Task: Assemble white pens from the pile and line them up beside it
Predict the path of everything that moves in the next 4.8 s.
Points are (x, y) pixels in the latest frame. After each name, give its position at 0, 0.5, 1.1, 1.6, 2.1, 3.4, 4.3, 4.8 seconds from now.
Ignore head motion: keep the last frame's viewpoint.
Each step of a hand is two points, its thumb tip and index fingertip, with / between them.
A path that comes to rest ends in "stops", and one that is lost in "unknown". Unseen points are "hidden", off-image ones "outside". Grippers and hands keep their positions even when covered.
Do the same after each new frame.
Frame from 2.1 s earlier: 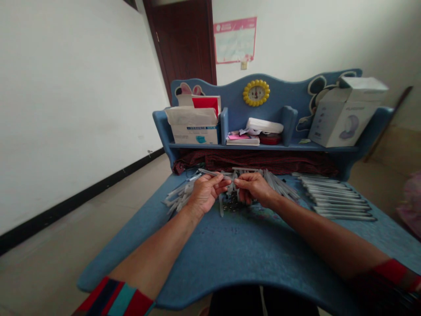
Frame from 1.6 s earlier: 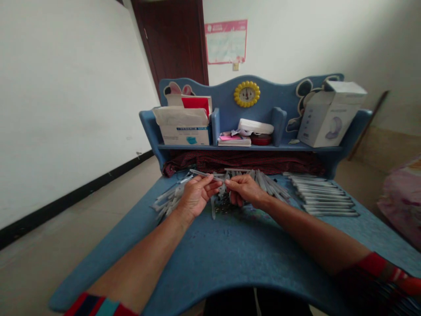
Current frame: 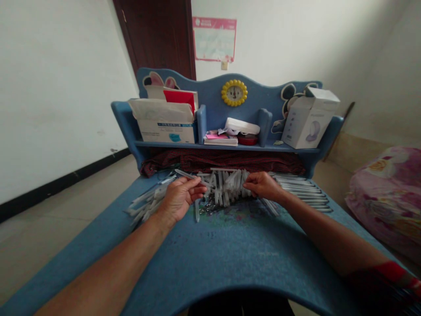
white pen: (191, 177) (191, 178) (192, 178) (192, 179) (194, 181) (223, 181) (221, 182) (215, 188)
left hand: (200, 180)/(200, 180) (200, 180)/(199, 180) (200, 181)/(198, 181) (199, 181)/(198, 181) (202, 183)/(200, 184) (196, 196)/(199, 198) (202, 198)/(204, 198) (196, 184)/(196, 183)
right hand: (243, 186)/(247, 190) (242, 191)/(242, 193) (240, 192)/(240, 194) (240, 193)/(240, 195) (236, 198)/(236, 200) (232, 192)/(231, 198) (232, 194)/(232, 202) (233, 199)/(235, 207)

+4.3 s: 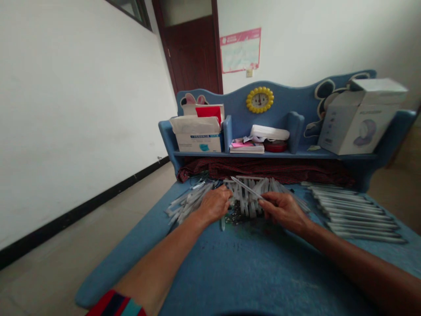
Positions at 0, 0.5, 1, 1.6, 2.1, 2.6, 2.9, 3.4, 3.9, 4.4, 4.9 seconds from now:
white pen: (247, 189) (242, 195) (241, 196) (241, 199) (241, 200) (243, 201) (243, 202) (244, 204) (241, 202) (242, 205) (246, 198)
left hand: (229, 203)/(231, 203) (223, 190)/(223, 189) (223, 188)/(223, 188) (226, 191)/(226, 192) (229, 190)/(225, 192) (230, 192)/(227, 193) (230, 194)/(228, 195) (231, 194)/(229, 196) (229, 191)/(226, 193) (230, 194)/(228, 197) (238, 191)/(236, 195)
right hand: (259, 202)/(259, 210) (260, 207)/(263, 217) (259, 209)/(262, 218) (258, 210)/(263, 220) (259, 212)/(266, 222) (261, 211)/(267, 223) (260, 213)/(266, 223) (260, 213)/(268, 224) (258, 216)/(262, 225) (258, 217)/(263, 228) (258, 207)/(257, 209)

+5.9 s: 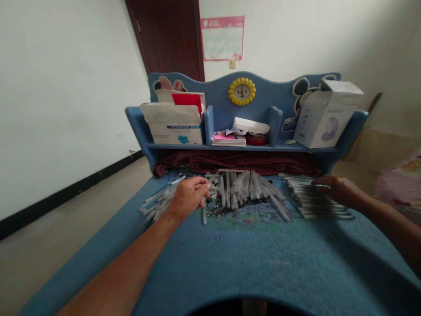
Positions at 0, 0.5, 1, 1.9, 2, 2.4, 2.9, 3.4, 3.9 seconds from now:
white pen: hidden hidden hidden (221, 187) (222, 183) (202, 183) (202, 183) (197, 182) (200, 184)
right hand: (317, 186)/(311, 185) (274, 188)/(271, 191) (228, 204)/(226, 207) (228, 199)/(232, 200) (227, 195)/(231, 199) (217, 202)/(225, 209) (232, 211)/(231, 214) (226, 204)/(227, 208) (228, 206)/(227, 209)

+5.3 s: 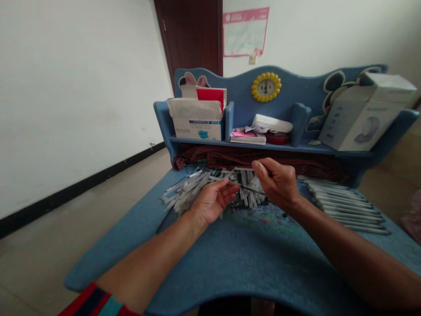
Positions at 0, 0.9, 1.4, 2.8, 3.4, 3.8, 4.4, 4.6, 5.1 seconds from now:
white pen: (220, 179) (226, 178) (207, 166) (224, 178) stops
left hand: (229, 181)/(230, 182) (231, 179)/(233, 178) (213, 167)/(214, 166) (227, 178)/(227, 178) (229, 179)/(229, 179) stops
right hand: (254, 165)/(253, 171) (253, 167)/(258, 180) (260, 198)/(257, 203) (242, 189)/(248, 188) (242, 190)/(247, 189) stops

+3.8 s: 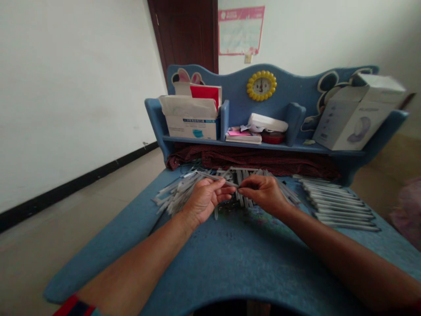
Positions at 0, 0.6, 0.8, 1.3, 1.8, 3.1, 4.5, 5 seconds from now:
right hand: (239, 190)/(241, 191) (239, 190)/(239, 192) (239, 190)/(240, 192) (238, 192)/(240, 189) (239, 192)/(240, 199) (238, 190)/(241, 192) (239, 186)/(241, 198) (236, 190)/(242, 199)

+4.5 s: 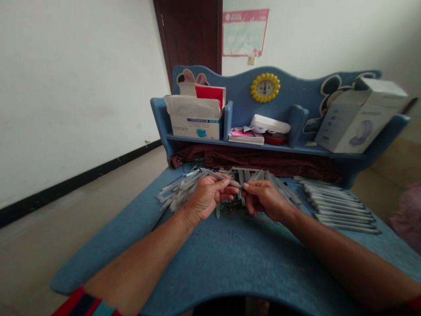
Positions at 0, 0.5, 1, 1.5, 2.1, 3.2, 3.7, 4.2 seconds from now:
white pen: (222, 178) (221, 178) (221, 177) (237, 167) (236, 167) (231, 175) (226, 179) (225, 183)
left hand: (231, 181)/(230, 179) (232, 182)/(231, 180) (234, 185)/(235, 182) (221, 182)/(222, 179) (222, 189)/(223, 190) (208, 172)/(209, 171) (206, 168)/(207, 169) (211, 170)/(210, 174)
right hand: (242, 185)/(243, 197) (239, 188)/(244, 198) (241, 188)/(242, 197) (248, 178)/(247, 187) (247, 178)/(249, 189) (244, 185)/(248, 194) (241, 190)/(246, 198) (239, 193)/(243, 201)

